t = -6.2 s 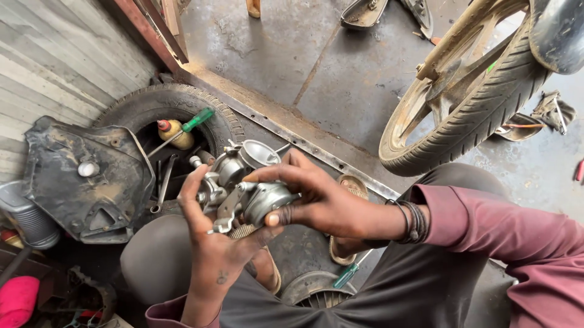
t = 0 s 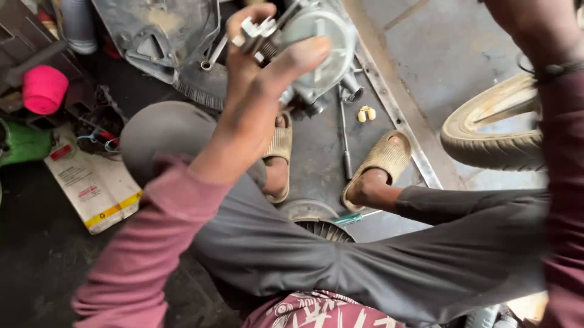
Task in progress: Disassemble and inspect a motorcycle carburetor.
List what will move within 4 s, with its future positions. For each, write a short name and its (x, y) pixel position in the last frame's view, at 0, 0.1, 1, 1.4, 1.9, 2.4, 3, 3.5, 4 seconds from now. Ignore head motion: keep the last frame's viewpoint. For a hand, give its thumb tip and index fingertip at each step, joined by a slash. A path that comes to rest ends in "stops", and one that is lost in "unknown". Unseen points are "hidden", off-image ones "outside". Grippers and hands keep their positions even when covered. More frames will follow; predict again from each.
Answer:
silver metal carburetor: (306, 56) (335, 39) (345, 91) (352, 92) (351, 95) (355, 76) (355, 67) (357, 72) (352, 86)
tiny metal screw: hidden hidden (415, 49) (400, 72) (405, 66) (400, 65) (392, 64) (383, 75) (376, 81)
left hand: (305, 47)/(280, 10) (345, 35)/outside (355, 90)/(328, 54) (366, 92)/(335, 57) (365, 98)/(335, 60) (374, 100)/(343, 48) (378, 98)/(343, 28) (376, 106)/(348, 32) (374, 114)/(344, 48)

